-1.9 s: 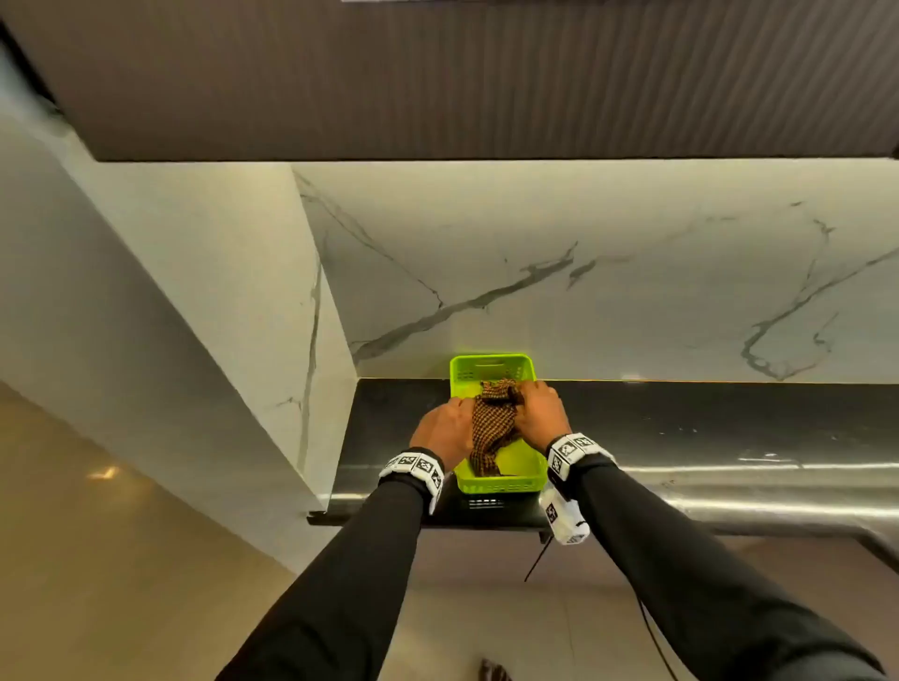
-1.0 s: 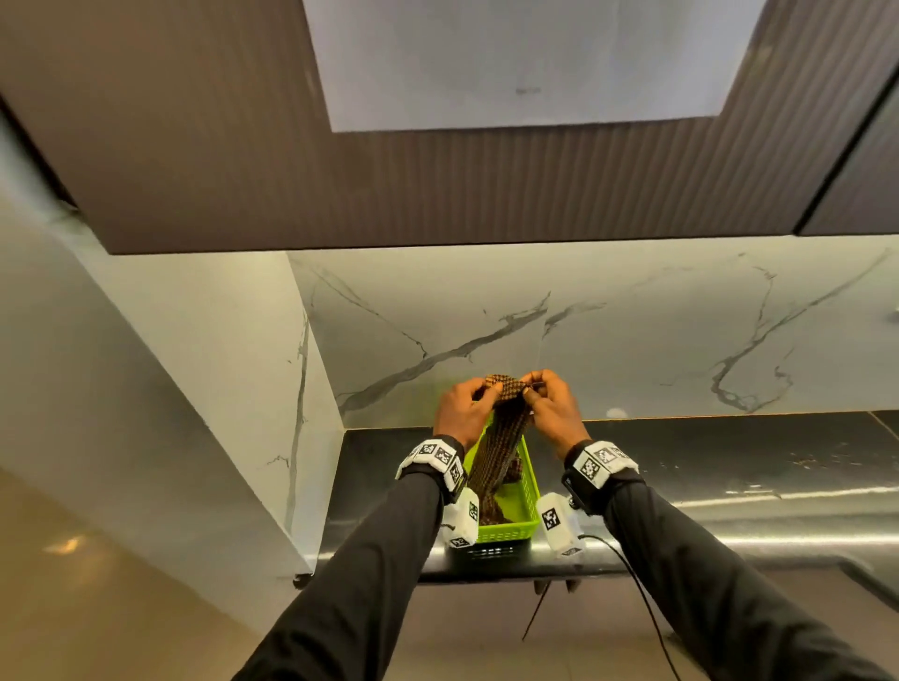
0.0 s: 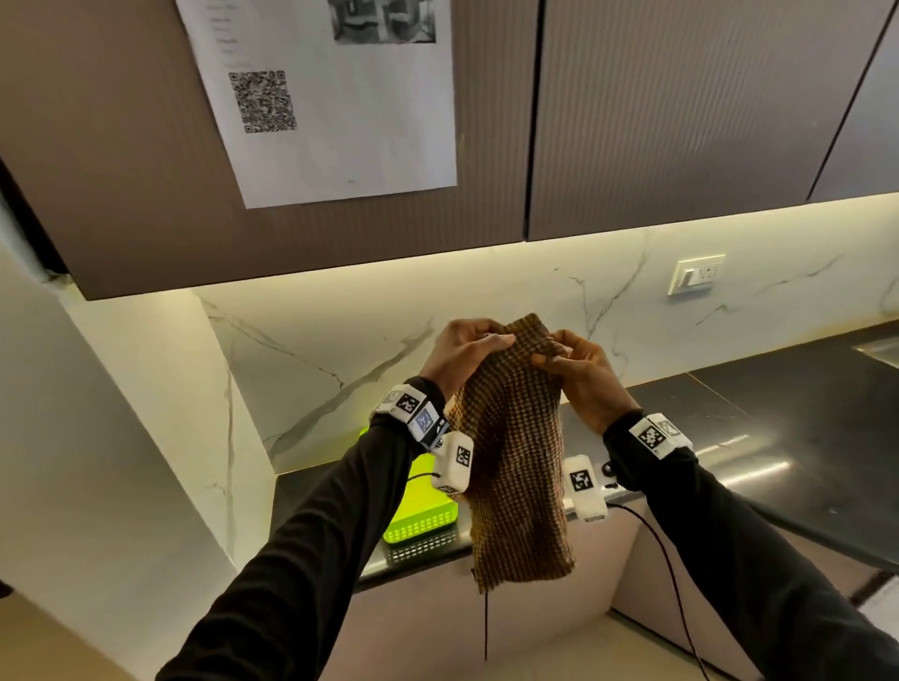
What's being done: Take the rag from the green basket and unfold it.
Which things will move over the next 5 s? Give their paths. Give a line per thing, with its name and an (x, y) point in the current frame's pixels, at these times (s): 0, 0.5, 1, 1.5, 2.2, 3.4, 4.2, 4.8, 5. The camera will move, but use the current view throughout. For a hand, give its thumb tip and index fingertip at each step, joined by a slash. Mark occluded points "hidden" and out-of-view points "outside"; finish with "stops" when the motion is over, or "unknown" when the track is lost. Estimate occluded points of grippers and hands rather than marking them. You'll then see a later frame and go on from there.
brown checkered rag: (514, 449) (576, 403) (562, 405) (584, 408) (605, 444) (553, 435) (586, 395) (570, 441) (581, 408)
left hand: (514, 336)/(510, 350) (576, 319)/(572, 325) (542, 294)/(535, 299) (492, 331)/(481, 343) (589, 399)/(587, 395) (551, 371)/(555, 378) (513, 346)/(509, 359) (500, 389)/(501, 409) (507, 366)/(524, 383)
right hand: (538, 361)/(535, 352) (590, 393)/(581, 386) (625, 434)/(625, 437) (664, 387)/(662, 387) (600, 397)/(599, 388) (578, 459)/(573, 450) (629, 349)/(631, 343) (611, 412)/(596, 414) (622, 376)/(606, 381)

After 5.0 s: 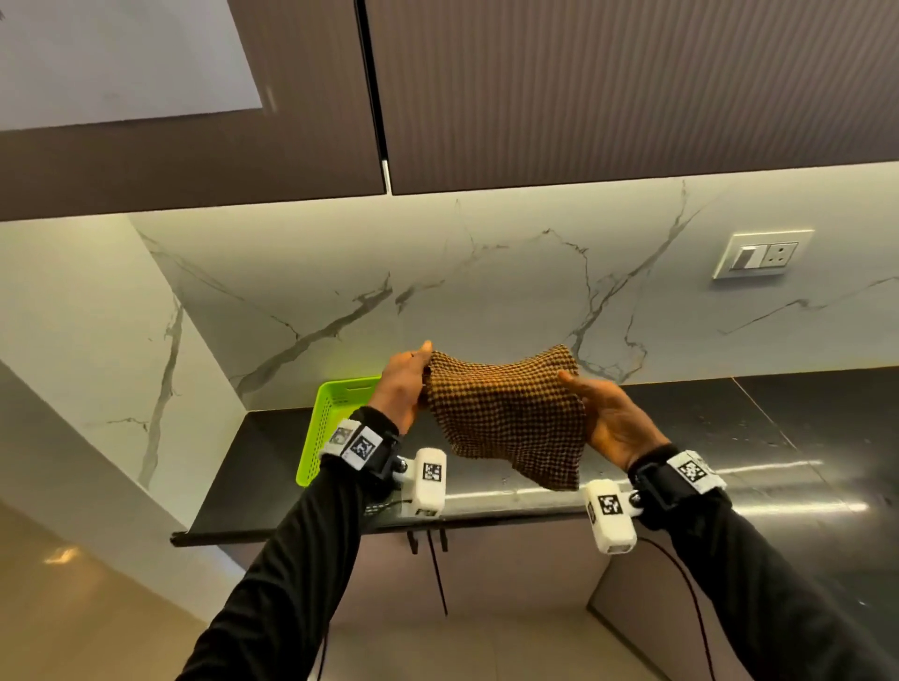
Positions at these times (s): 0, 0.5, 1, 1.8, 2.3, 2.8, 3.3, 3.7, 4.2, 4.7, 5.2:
brown checkered rag: (506, 411) (529, 489) (514, 494) (554, 368) (511, 408) (477, 390) (485, 439) (495, 377) (497, 396) (491, 393) (490, 401)
left hand: (431, 346)/(447, 370) (474, 457)/(461, 436) (474, 486)/(470, 455) (534, 372)/(532, 365) (515, 377)/(519, 374) (461, 371)/(462, 361) (467, 427)/(464, 425) (457, 391)/(458, 376) (452, 371)/(464, 373) (448, 363)/(466, 356) (448, 372)/(456, 353)
right hand: (563, 382)/(547, 384) (572, 454)/(564, 451) (564, 480)/(557, 448) (546, 304)/(537, 310) (586, 353)/(563, 375) (527, 361)/(503, 366) (519, 429)/(524, 411) (529, 386)/(550, 335) (539, 372)/(522, 373) (531, 366)/(520, 361) (533, 389)/(511, 387)

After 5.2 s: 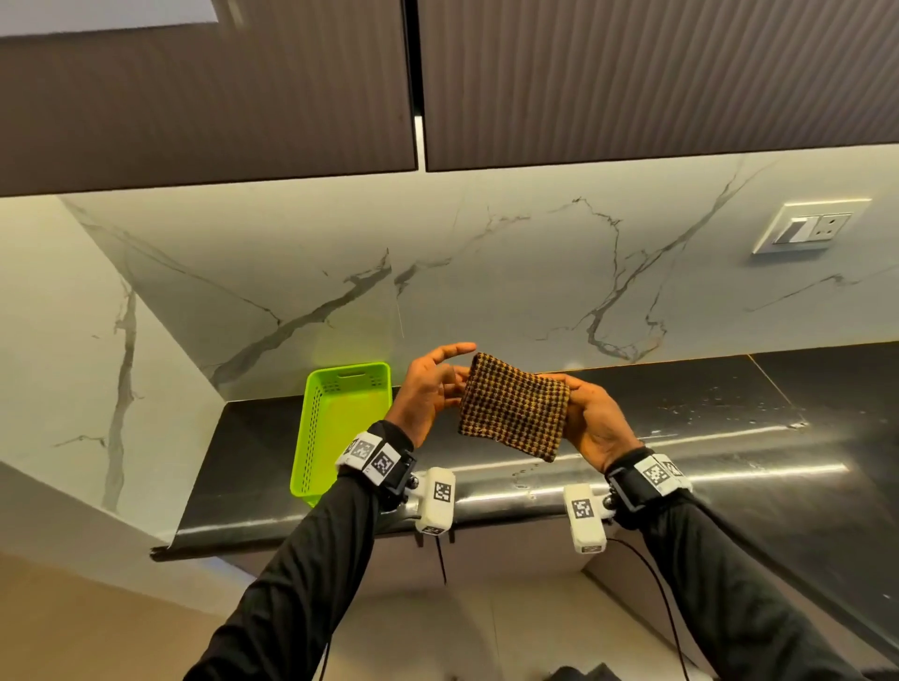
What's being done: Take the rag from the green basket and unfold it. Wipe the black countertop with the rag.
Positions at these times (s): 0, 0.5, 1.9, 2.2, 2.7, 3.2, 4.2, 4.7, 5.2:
brown checkered rag: (514, 406) (531, 437) (501, 472) (422, 449) (418, 430) (462, 403) (495, 472) (605, 463) (431, 413)
left hand: (467, 376)/(474, 350) (526, 407)/(509, 388) (429, 497)/(421, 463) (423, 485)/(406, 452) (420, 491)/(400, 454) (431, 479)/(412, 452) (436, 460)/(412, 435) (444, 464)/(418, 436) (435, 466)/(411, 434)
right hand: (563, 391)/(536, 387) (555, 445)/(564, 445) (487, 501)/(495, 462) (416, 472)/(417, 442) (404, 455)/(411, 426) (444, 412)/(451, 384) (474, 488)/(486, 449) (586, 473)/(603, 446) (419, 436)/(422, 404)

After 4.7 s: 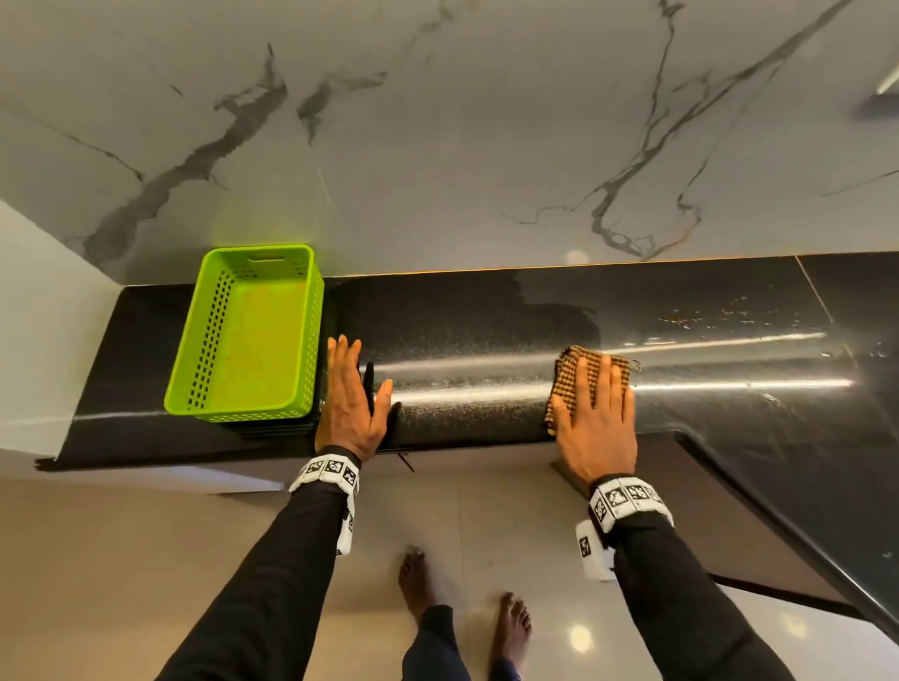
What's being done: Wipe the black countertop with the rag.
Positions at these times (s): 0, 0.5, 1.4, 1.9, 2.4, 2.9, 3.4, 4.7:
brown checkered rag: (587, 388) (378, 313) (532, 302) (581, 392) (630, 394) (633, 377) (613, 298) (717, 338)
left hand: (385, 381)/(355, 344) (374, 382)/(344, 342) (396, 388)/(361, 345) (395, 387)/(361, 347) (403, 393)/(371, 349) (526, 376)/(494, 338) (534, 373)/(495, 332) (540, 369)/(489, 327)
right hand: (561, 399)/(588, 366) (360, 342)/(368, 301) (511, 314)/(529, 279) (560, 412)/(577, 368) (603, 402)/(632, 367) (607, 386)/(631, 349) (595, 312)/(604, 275) (685, 346)/(707, 317)

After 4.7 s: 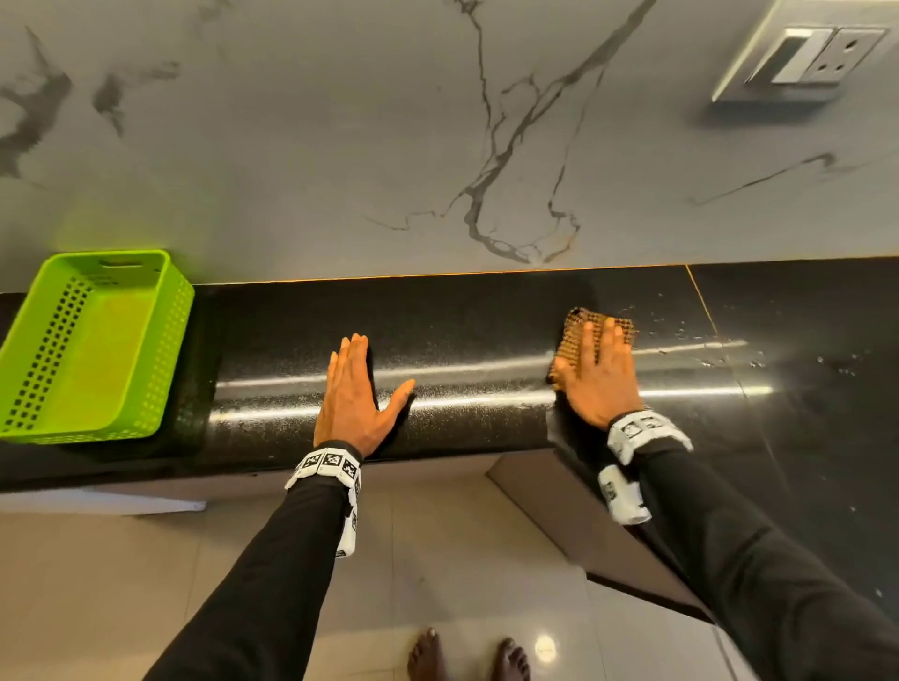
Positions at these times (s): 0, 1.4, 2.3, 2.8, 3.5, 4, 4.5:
brown checkered rag: (593, 347) (715, 529) (733, 538) (755, 567) (765, 464) (723, 404) (681, 407)
left hand: (409, 381)/(361, 337) (437, 395)/(414, 351) (522, 384)/(495, 345) (525, 383)/(497, 345) (529, 383)/(498, 341) (532, 384)/(501, 341) (522, 380)/(501, 339)
right hand: (560, 355)/(588, 325) (675, 536)/(711, 500) (688, 540)/(732, 510) (708, 572)/(757, 546) (733, 472)/(763, 436) (709, 417)/(723, 376) (660, 425)/(677, 382)

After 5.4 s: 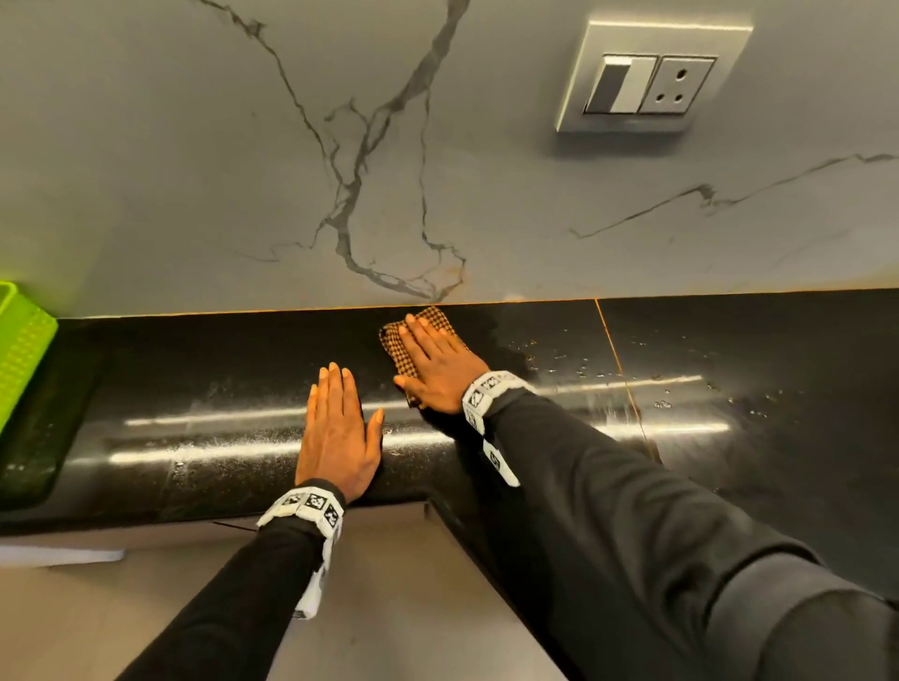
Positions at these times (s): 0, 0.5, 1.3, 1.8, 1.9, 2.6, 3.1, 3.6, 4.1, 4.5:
brown checkered rag: (420, 351) (425, 339) (594, 393) (577, 354) (578, 356) (523, 359) (388, 349) (353, 389) (627, 524) (717, 639)
left hand: (378, 411)/(346, 373) (378, 412)/(347, 376) (380, 411)/(345, 373) (380, 413)/(346, 374) (380, 413)/(346, 374) (379, 408)/(343, 373) (259, 459)/(276, 378) (297, 418)/(276, 384) (341, 423)/(316, 383) (534, 487)/(505, 434)
right hand: (398, 375)/(407, 327) (390, 359)/(409, 316) (562, 402)/(590, 364) (548, 368)/(571, 327) (549, 375)/(571, 334) (484, 369)/(518, 336) (356, 374)/(383, 323) (332, 420)/(347, 366) (587, 535)/(624, 486) (674, 650)/(715, 599)

